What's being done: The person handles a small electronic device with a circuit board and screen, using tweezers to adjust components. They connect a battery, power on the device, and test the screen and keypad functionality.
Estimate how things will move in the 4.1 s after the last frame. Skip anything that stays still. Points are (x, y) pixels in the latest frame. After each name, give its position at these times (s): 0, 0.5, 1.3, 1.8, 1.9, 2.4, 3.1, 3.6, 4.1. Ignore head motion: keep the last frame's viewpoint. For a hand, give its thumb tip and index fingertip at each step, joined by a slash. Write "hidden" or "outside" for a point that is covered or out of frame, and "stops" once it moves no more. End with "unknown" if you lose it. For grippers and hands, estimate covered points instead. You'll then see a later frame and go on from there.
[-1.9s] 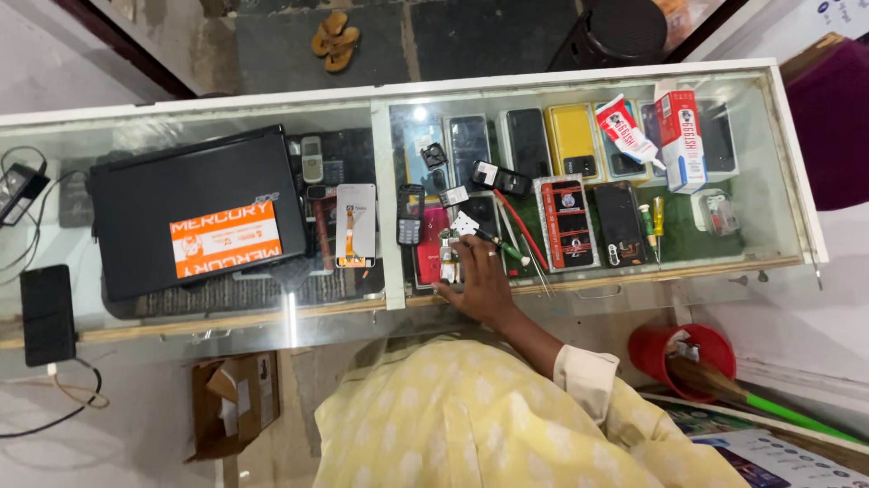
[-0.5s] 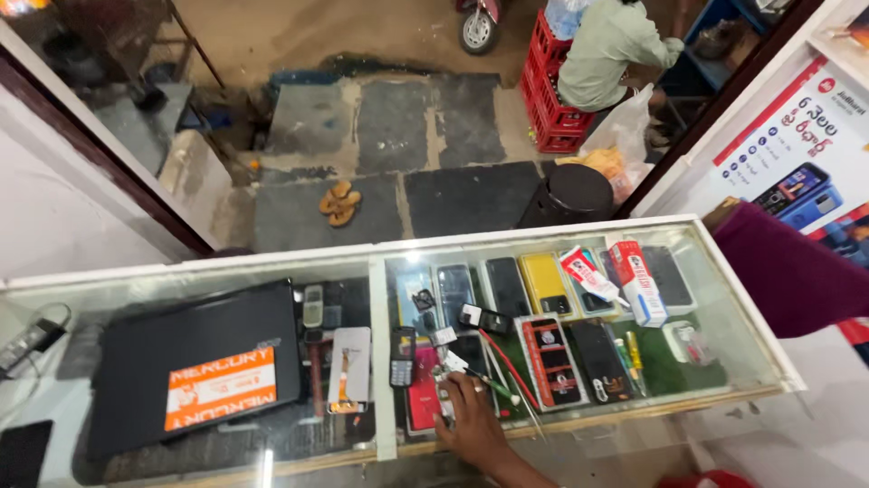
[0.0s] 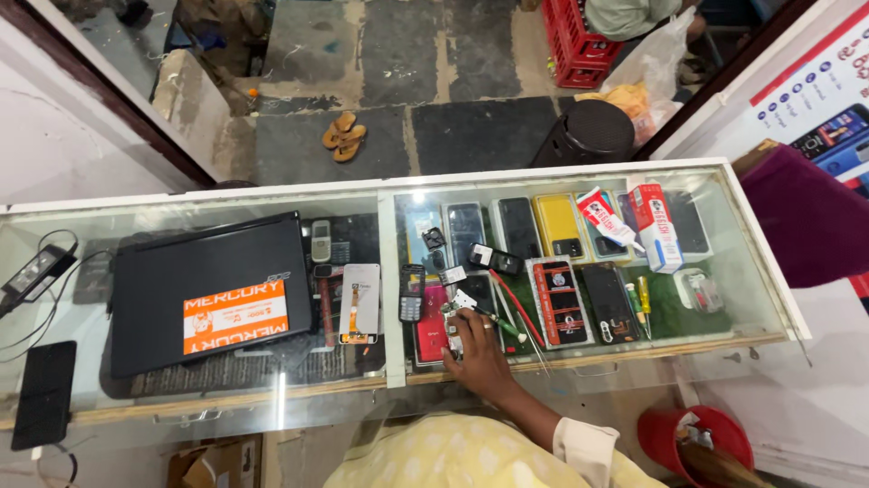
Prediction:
green circuit board with small screen: (454, 333) (449, 315) (431, 282) (445, 288) (442, 289) (449, 325) (453, 345) (457, 347) (462, 343)
right hand: (441, 347)/(449, 315) (440, 331)/(452, 296) (439, 293)/(449, 263) (469, 287)/(472, 274) (469, 291)/(472, 278) (486, 302)/(480, 274) (487, 319)/(486, 306) (489, 323)/(492, 289) (495, 320)/(501, 292)

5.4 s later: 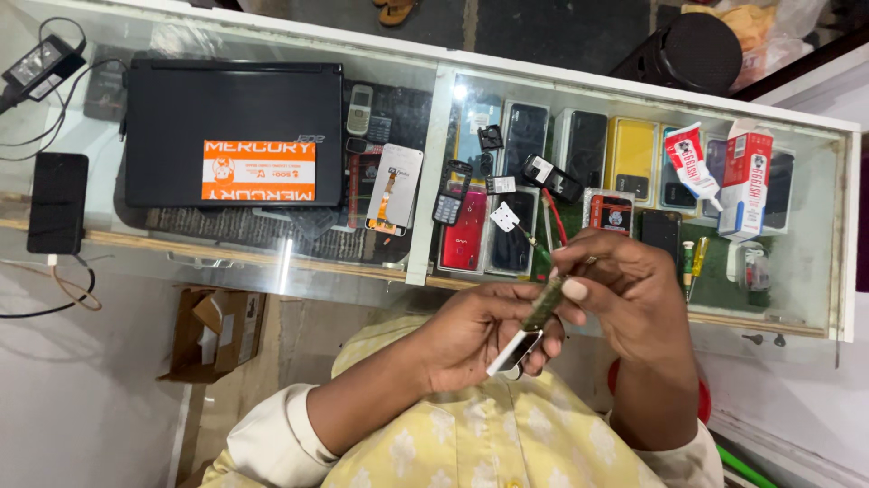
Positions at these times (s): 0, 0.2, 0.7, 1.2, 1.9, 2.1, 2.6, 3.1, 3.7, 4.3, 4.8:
green circuit board with small screen: (530, 325) (525, 310) (514, 268) (466, 262) (455, 282) (484, 301) (609, 385) (618, 406) (478, 264) (455, 204) (520, 204)
metal tweezers: hidden hidden hidden hidden (567, 261) (567, 261) (604, 264) (598, 273) (732, 325) (554, 288) (597, 282)
left hand: (540, 296)/(576, 309) (522, 268)/(568, 303) (498, 224)/(552, 259) (449, 222)/(501, 253) (463, 268)/(476, 268) (492, 284)/(506, 266) (615, 363)/(616, 337) (625, 376)/(642, 355) (482, 237)/(519, 231) (461, 187)/(485, 166) (526, 193)/(546, 166)
right hand: (573, 283)/(565, 253) (566, 273)/(566, 250) (574, 230)/(572, 217) (516, 243)/(524, 225) (545, 269)/(548, 263) (580, 280)/(581, 272) (618, 274)/(628, 269) (627, 266)/(638, 265) (691, 296)/(701, 252) (498, 222)/(514, 210) (543, 211)/(559, 196)

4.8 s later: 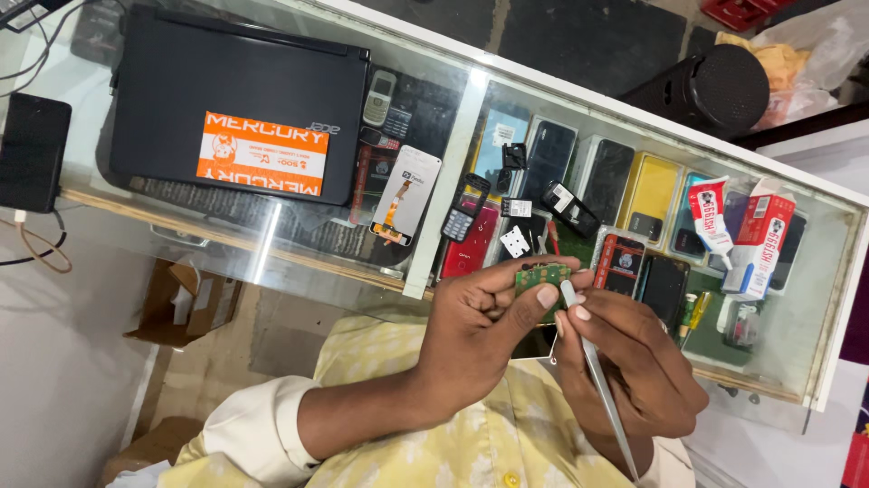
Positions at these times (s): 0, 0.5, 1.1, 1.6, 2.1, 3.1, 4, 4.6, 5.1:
green circuit board with small screen: (539, 298) (599, 328) (616, 342) (623, 351) (624, 356) (622, 353) (621, 373) (628, 369) (630, 364)
metal tweezers: (597, 375) (642, 394) (651, 414) (658, 422) (660, 424) (650, 420) (720, 422) (666, 428) (661, 418)
left hand: (549, 292)/(572, 261) (608, 325)/(628, 289) (628, 345)/(650, 309) (632, 353)/(655, 320) (638, 357)/(660, 322) (636, 351)/(659, 321) (629, 339)/(652, 316) (642, 359)/(662, 329) (642, 354)/(665, 327)
right hand: (561, 310)/(583, 304) (621, 336)/(646, 333) (636, 357)/(664, 359) (643, 364)/(672, 367) (646, 371)/(676, 374) (645, 369)/(674, 371) (701, 382)/(711, 365) (658, 374)/(680, 365) (658, 365)/(681, 362)

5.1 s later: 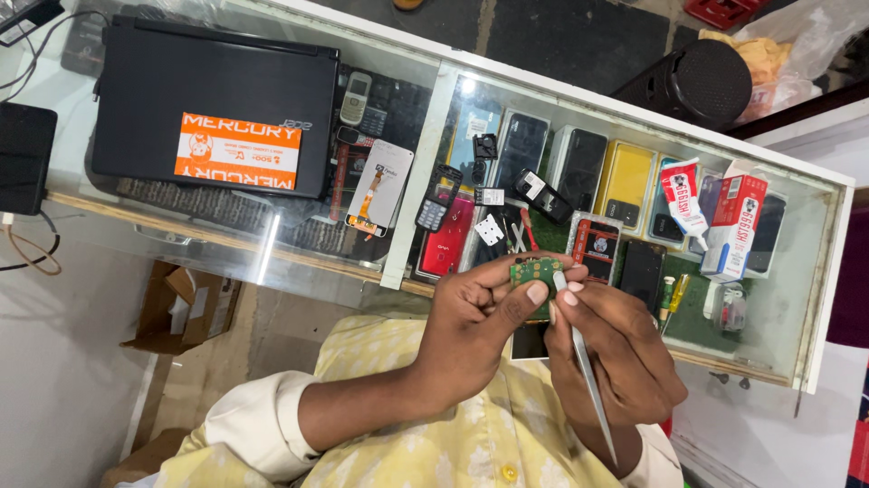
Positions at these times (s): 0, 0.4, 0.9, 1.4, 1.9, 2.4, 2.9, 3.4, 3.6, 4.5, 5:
green circuit board with small screen: (534, 301) (531, 295) (531, 294) (531, 298) (535, 298) (540, 303) (540, 305) (545, 324) (545, 333) stops
metal tweezers: (585, 363) (577, 361) (574, 361) (576, 365) (577, 367) (581, 371) (582, 375) (621, 416) (662, 428) (650, 399) (603, 403)
left hand: (541, 288)/(567, 266) (539, 282)/(565, 261) (538, 282)/(562, 260) (541, 287)/(565, 265) (543, 290)/(567, 265) (548, 293)/(573, 268) (549, 296)/(573, 271) (553, 300)/(579, 286) (551, 307)/(580, 288) stops
right hand: (561, 301)/(573, 292) (556, 296)/(568, 288) (553, 297)/(565, 288) (556, 301)/(568, 291) (556, 304)/(569, 294) (559, 309)/(574, 300) (558, 310)/(576, 301) (603, 351)/(584, 306) (645, 354)/(622, 305) (605, 329)/(614, 322) (578, 330)/(590, 323)

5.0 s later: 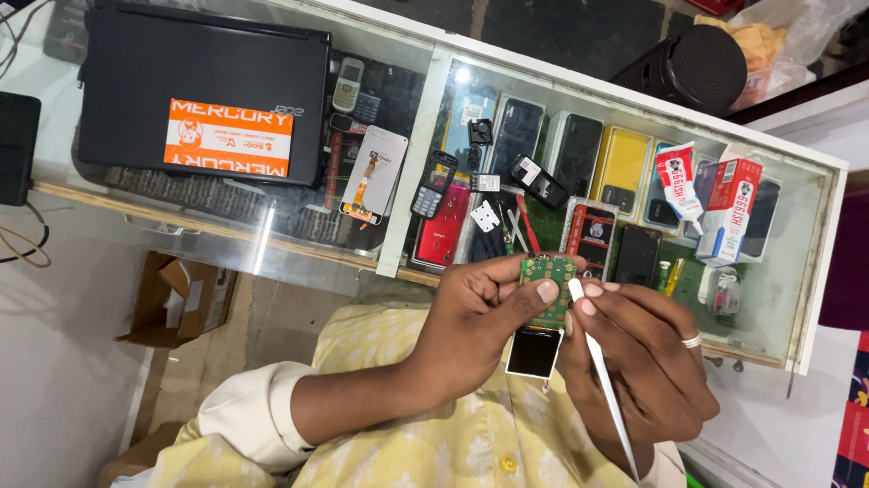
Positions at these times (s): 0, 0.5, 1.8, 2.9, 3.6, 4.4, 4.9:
metal tweezers: (603, 377) (599, 373) (608, 370) (615, 381) (619, 383) stops
left hand: (550, 286)/(575, 267) (551, 285)/(577, 267) (557, 295)/(580, 283) (545, 304)/(573, 299) (549, 307)/(568, 311) stops

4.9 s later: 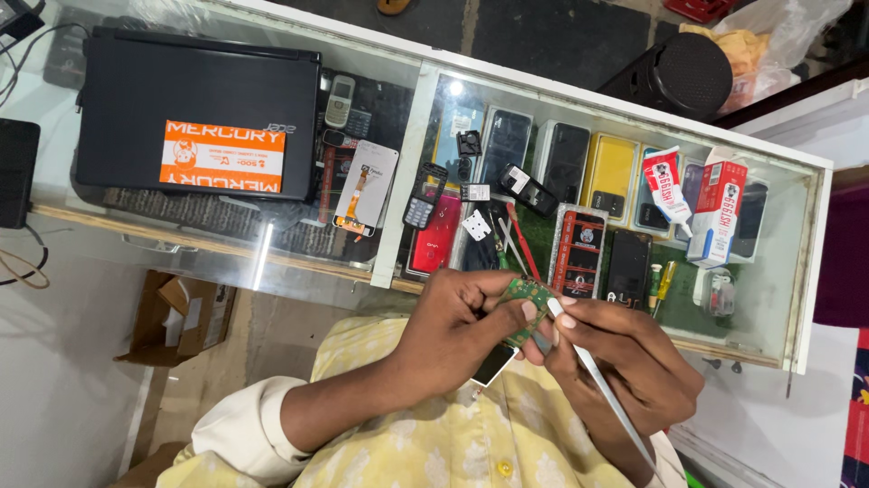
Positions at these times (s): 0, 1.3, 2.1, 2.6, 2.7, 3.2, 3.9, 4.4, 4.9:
green circuit board with small screen: (516, 323) (517, 316) (517, 320) (515, 343) (517, 347) (532, 340) (524, 321) stops
metal tweezers: (602, 381) (600, 379) (603, 385) (745, 384) (716, 356) (658, 345) (641, 318) (721, 346) (599, 363)
left hand: (530, 307)/(548, 317) (534, 300)/(557, 303) (536, 303)/(563, 299) (538, 308)/(571, 308) (540, 313)/(576, 315) (547, 332)/(572, 311) (542, 302)/(564, 307) (544, 308)/(570, 297) (542, 309)/(562, 306)
right hand: (551, 323)/(568, 314) (555, 314)/(571, 307) (547, 323)/(568, 313) (694, 337)/(633, 317) (658, 316)/(611, 313) (578, 321)/(585, 306) (582, 288)/(579, 283) (738, 337)/(659, 309) (555, 323)/(574, 317)

